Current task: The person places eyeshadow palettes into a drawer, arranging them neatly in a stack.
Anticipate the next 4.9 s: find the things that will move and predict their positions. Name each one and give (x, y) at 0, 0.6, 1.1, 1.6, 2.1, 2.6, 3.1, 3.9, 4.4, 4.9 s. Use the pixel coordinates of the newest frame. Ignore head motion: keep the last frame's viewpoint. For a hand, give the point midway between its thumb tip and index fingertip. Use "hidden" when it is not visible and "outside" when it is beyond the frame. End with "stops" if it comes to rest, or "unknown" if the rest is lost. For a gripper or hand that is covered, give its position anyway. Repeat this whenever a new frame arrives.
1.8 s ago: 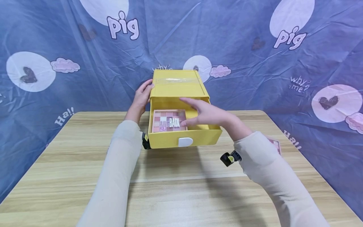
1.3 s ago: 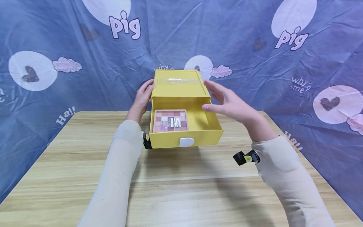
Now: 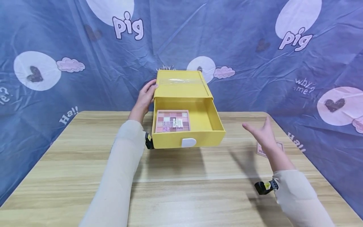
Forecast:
pink eyeshadow palette: (271, 147) (271, 147) (271, 147) (271, 147) (270, 147) (271, 147) (268, 144) (268, 134) (265, 126) (259, 117)
right hand: (263, 119) (275, 137) (281, 147) (280, 152) (279, 154) (280, 155) (276, 152) (280, 138) (275, 132) (270, 124)

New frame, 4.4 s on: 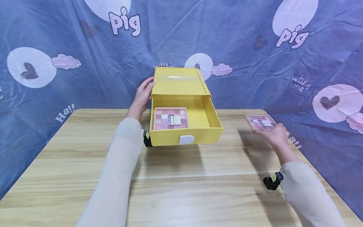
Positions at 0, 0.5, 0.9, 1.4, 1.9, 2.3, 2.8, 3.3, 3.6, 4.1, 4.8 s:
pink eyeshadow palette: (261, 124) (256, 115) (253, 106) (247, 95) (239, 87) (228, 85) (210, 85) (191, 92) (183, 98) (178, 107) (175, 114)
right hand: (271, 129) (266, 122) (262, 114) (256, 103) (249, 95) (238, 91) (221, 90) (206, 94) (200, 99) (195, 107) (190, 111)

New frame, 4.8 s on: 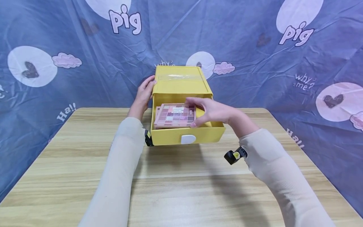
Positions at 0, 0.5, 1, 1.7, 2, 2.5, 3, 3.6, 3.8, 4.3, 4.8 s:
right hand: (192, 112) (189, 114) (185, 118) (187, 117) (187, 111) (189, 114) (193, 129) (190, 155) (188, 160) (185, 156) (187, 148)

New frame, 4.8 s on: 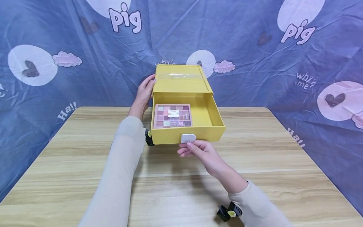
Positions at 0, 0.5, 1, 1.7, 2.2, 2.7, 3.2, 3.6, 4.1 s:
pink eyeshadow palette: (173, 116) (173, 116) (173, 112) (172, 104) (171, 97) hidden hidden hidden hidden
yellow drawer with white handle: (187, 124) (187, 124) (186, 119) (185, 111) (184, 105) (183, 101) stops
right hand: (187, 147) (186, 144) (189, 139) (185, 126) (183, 117) (182, 110) (182, 107) (181, 106) (173, 113)

